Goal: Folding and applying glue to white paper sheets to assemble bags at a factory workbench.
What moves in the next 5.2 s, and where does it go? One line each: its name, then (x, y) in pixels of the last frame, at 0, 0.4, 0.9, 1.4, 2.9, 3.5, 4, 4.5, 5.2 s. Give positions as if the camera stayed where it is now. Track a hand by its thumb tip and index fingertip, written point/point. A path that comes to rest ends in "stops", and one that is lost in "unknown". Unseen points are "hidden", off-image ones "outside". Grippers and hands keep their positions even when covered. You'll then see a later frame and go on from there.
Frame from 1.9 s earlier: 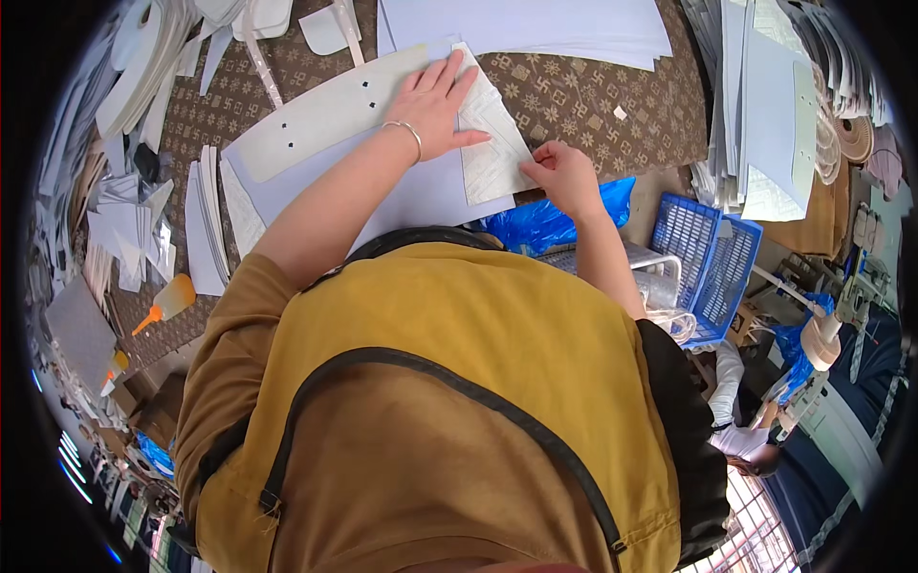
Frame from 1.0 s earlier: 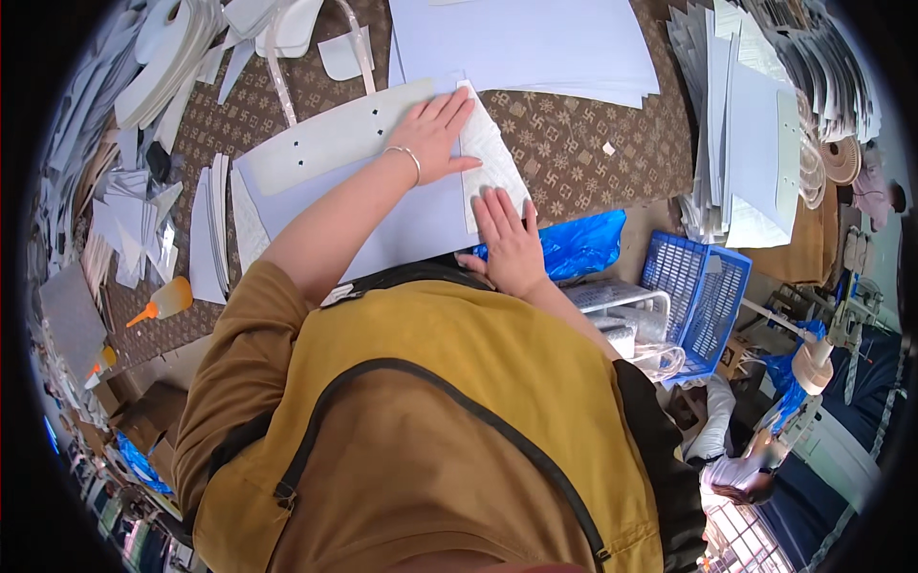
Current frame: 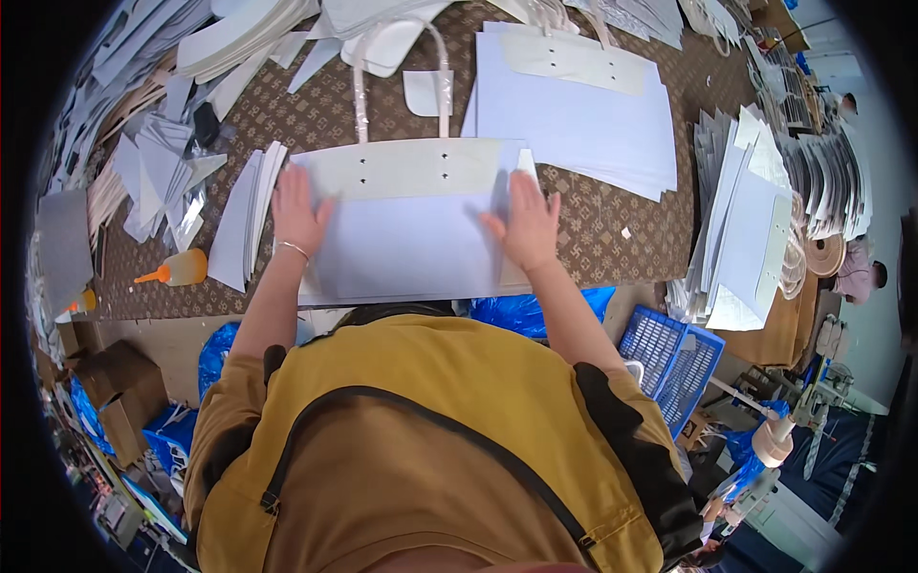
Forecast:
white bag panel with handles: (409, 222) (404, 221) (404, 221) (411, 211) (748, 230) stops
white bag panel with handles: (571, 103) (571, 103) (571, 103) (571, 103) (578, 104) (593, 110) (452, 172) (445, 173) (421, 181)
cream triangular gusset piece: (519, 244) (512, 224) (512, 224) (537, 222) (743, 317) stops
cream triangular gusset piece: hidden hidden hidden hidden hidden hidden (135, 210) (125, 214) (76, 231)
left hand: (325, 198)/(303, 166) (340, 206)/(312, 171) (337, 210)/(318, 173) (343, 274)/(334, 231) (476, 107)/(456, 96) (529, 119)/(522, 83) (308, 227)/(296, 213) (141, 222)/(146, 221) (84, 189)/(86, 189)
right hand: (486, 216)/(512, 175) (527, 142)/(561, 122) (491, 248)/(527, 218) (413, 173)/(432, 139) (639, 181)/(660, 173) (664, 188)/(664, 189) (575, 229)/(592, 213) (404, 216)/(411, 187) (352, 196)/(363, 183)

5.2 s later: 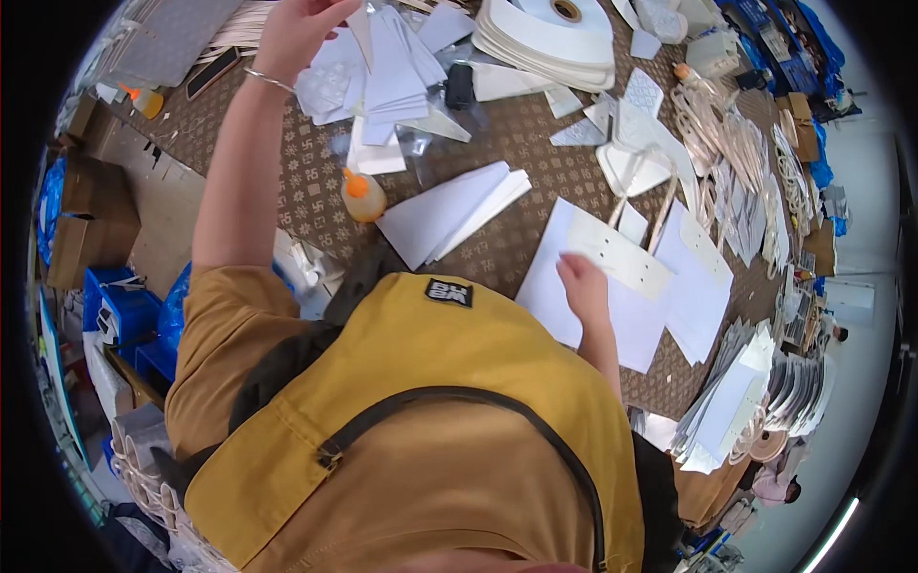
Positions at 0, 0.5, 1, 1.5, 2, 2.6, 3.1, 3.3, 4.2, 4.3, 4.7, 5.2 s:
cream triangular gusset piece: (360, 32) (479, 186) (536, 274) (526, 271) (519, 273) (516, 273) (514, 271) (514, 271) (509, 270) (509, 270) (532, 277) (526, 248)
left hand: (353, 0)/(345, 2) (594, 309)/(586, 302) (533, 267)/(533, 252) (537, 248)/(543, 226) (536, 246)/(545, 217) (538, 248)/(546, 215) (539, 246)/(548, 211) (538, 246)/(549, 212) (544, 245)/(545, 204) (558, 235)/(554, 188) (565, 246)/(566, 200) (532, 281)/(537, 245)
right hand: (559, 264)/(564, 258) (605, 269)/(595, 280) (536, 289)/(532, 294) (532, 289)/(527, 296) (525, 289)/(524, 294) (527, 296)/(526, 306) (521, 293)/(531, 300) (514, 297)/(530, 301) (504, 321)/(523, 282) (523, 318)/(534, 283) (610, 335)/(630, 318) (644, 316)/(650, 316)

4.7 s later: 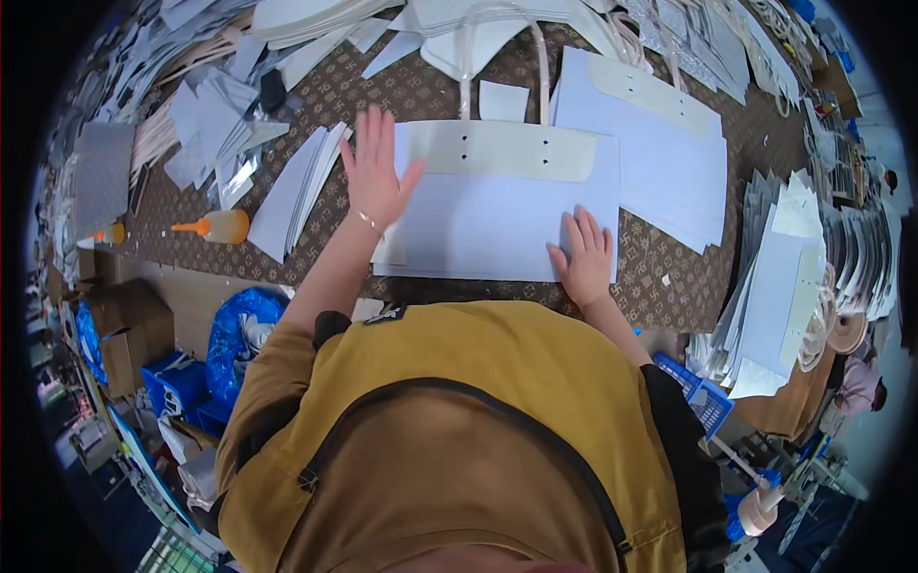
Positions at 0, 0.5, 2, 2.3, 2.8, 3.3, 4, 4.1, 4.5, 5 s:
white bag panel with handles: (502, 201) (498, 201) (637, 147) stops
glue bottle with orange nozzle: (222, 226) (222, 226) (381, 198) (402, 229) (399, 189) (390, 178) (448, 212) (450, 208) (467, 213) (446, 185)
cream triangular gusset piece: (390, 222) (373, 196) (550, 131) stops
stack of white triangular sheets: (296, 193) (296, 193) (310, 186) (335, 185) (333, 188) (323, 198) (249, 147) (240, 125) (345, 156) (355, 163)
left hand: (424, 171)/(393, 125) (419, 223)/(402, 184) (317, 194)/(291, 159) (351, 214)/(333, 163) (323, 209)/(309, 171) (306, 218)/(298, 202) (233, 160)/(249, 144) (224, 142)/(241, 122) (336, 170)/(330, 153) (345, 176)/(343, 138)
right hand: (554, 246)/(569, 216) (600, 206)/(614, 202) (447, 199)/(425, 191) (479, 236)/(475, 225) (453, 199)/(500, 181) (435, 185)/(476, 162) (493, 223)/(529, 213) (498, 217)/(530, 207) (517, 227)/(547, 220) (497, 198)/(483, 184)

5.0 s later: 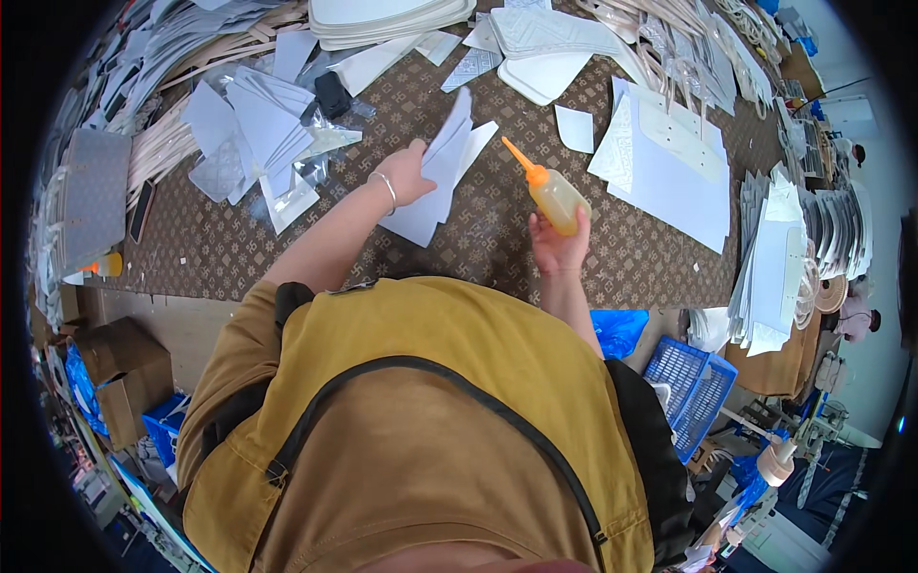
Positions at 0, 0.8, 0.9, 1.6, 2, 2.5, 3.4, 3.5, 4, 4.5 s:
glue bottle with orange nozzle: (554, 196) (579, 212) (579, 206) (575, 211) (582, 211) (577, 199) (497, 220) (517, 215) (571, 199) (578, 199)
stack of white triangular sheets: (438, 172) (447, 192) stops
left hand: (428, 184)/(420, 146) (435, 195)/(449, 166) (428, 185)/(434, 162) (433, 206)/(430, 168) (460, 198)/(459, 159) (404, 207)/(399, 179) (400, 196)/(401, 182) stops
right hand: (584, 208)/(564, 196) (605, 226)/(585, 212) (604, 223)/(591, 210) (590, 216)/(604, 211) (597, 217)/(610, 214) (582, 201)/(606, 203) (505, 222)/(537, 211) (506, 221)/(540, 210) (578, 199)/(605, 203) (582, 199)/(608, 204)

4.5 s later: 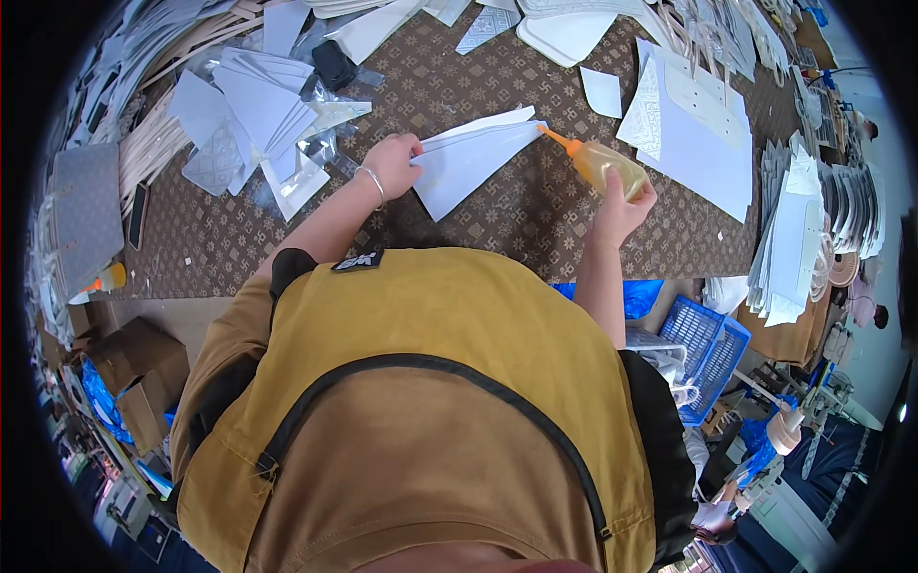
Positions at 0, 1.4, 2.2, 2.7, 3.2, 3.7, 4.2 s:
glue bottle with orange nozzle: (607, 168) (604, 165) (526, 182) (532, 185) (506, 195) (575, 185) (608, 165)
pale lavender triangular sheet: hidden (452, 163) (463, 162) (465, 163) (464, 160) (272, 120) (272, 120)
left hand: (416, 170)/(414, 157) (336, 187)/(333, 177) (408, 169)/(405, 151) (406, 167)/(406, 156) (404, 166)/(399, 157) (262, 167)/(256, 169) (418, 172)/(412, 149)
right hand: (612, 168)/(637, 173) (620, 167)/(633, 165) (532, 185)/(562, 170) (533, 188)/(565, 173) (512, 198)/(538, 174) (592, 189)/(605, 182) (620, 167)/(637, 172)

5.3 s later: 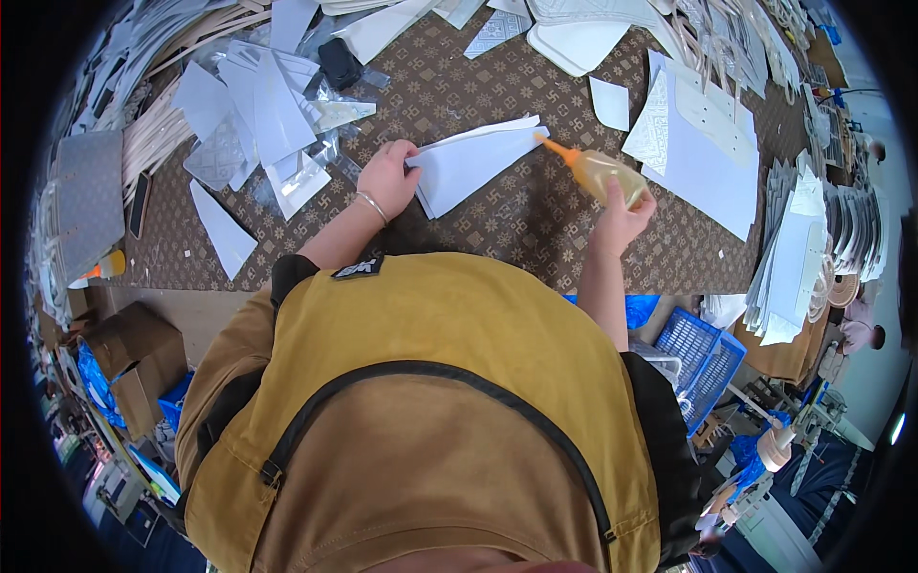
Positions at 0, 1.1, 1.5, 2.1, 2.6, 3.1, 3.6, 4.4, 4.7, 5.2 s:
glue bottle with orange nozzle: (605, 176) (575, 187) (576, 187) (570, 198) (573, 194) (604, 163) (531, 181) (553, 192) (544, 185) (614, 174)
pale lavender triangular sheet: (468, 165) (380, 94) stops
pale lavender triangular sheet: hidden (468, 167) (467, 167) (455, 113) (335, 77) stops
white triangular sheet: hidden hidden hidden (457, 165) (457, 165) (459, 161) (457, 161) (380, 110) (234, 114) (188, 141)
left hand: (415, 168)/(413, 153) (418, 175)/(414, 154) (416, 172)/(410, 154) (401, 150)/(396, 139) (301, 101)/(287, 92) (413, 177)/(409, 157) (407, 173)/(407, 159) (323, 125)/(319, 120) (213, 148)/(210, 149) (413, 545)/(532, 522)
right hand: (611, 178)/(635, 182) (580, 187)/(604, 185) (580, 188)/(606, 185) (580, 203)/(596, 189) (587, 198)/(601, 189) (613, 166)/(630, 168) (539, 181)/(565, 170) (567, 198)/(581, 174) (561, 189)/(574, 168) (618, 181)/(636, 179)

